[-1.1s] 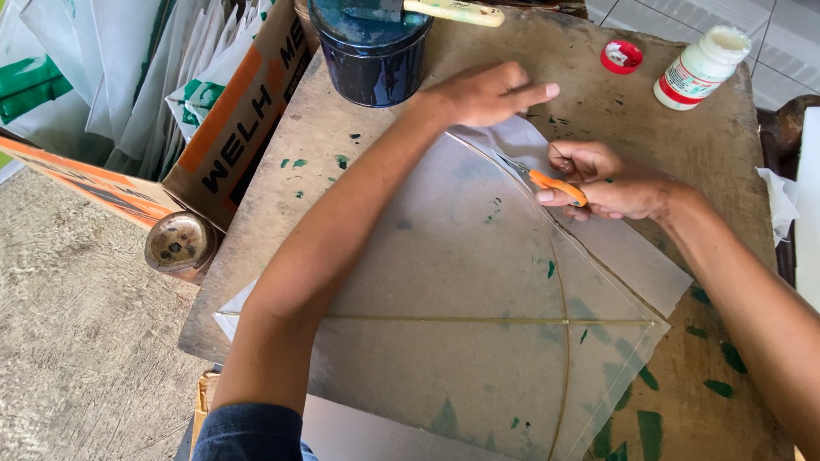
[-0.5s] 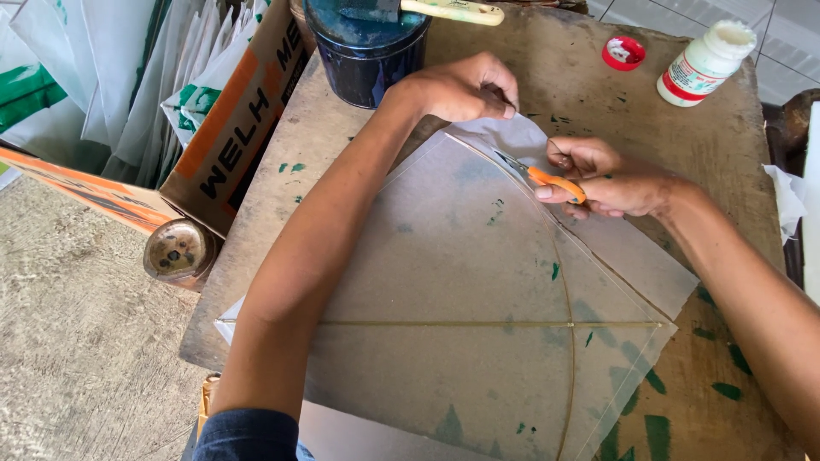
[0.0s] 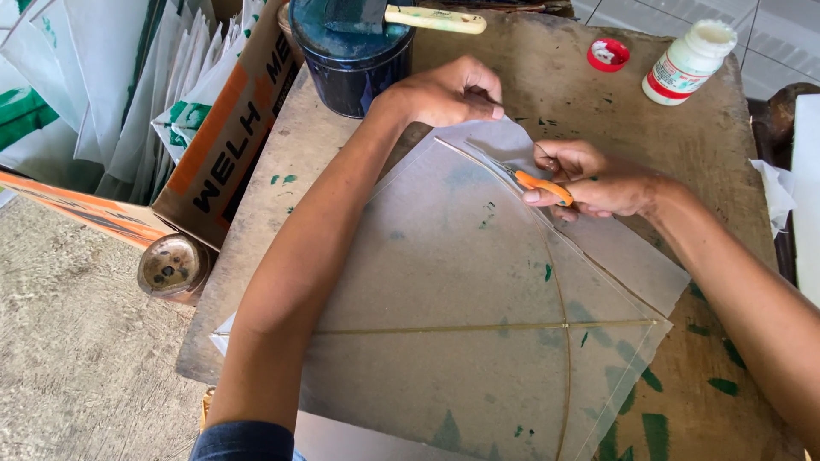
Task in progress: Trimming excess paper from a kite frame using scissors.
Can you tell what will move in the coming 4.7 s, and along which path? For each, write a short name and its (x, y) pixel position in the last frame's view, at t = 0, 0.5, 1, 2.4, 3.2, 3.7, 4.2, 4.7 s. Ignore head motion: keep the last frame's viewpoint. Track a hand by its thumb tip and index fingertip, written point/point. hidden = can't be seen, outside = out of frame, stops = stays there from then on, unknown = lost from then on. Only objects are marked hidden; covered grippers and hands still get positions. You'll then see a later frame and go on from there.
orange-handled scissors: (527, 181) (520, 178) (519, 176) (507, 168) (501, 163) (501, 165) (498, 161) (492, 158)
translucent excess paper strip: (593, 233) (591, 231) (592, 231) (586, 226) (582, 224) (581, 224) (579, 221) (576, 220)
right hand: (526, 202)/(561, 175) (518, 196)/(552, 171) (515, 196)/(555, 169) (502, 187)/(543, 161) (498, 182)/(535, 156) (502, 187)/(539, 155) (497, 181)/(537, 150) (491, 181)/(529, 149)

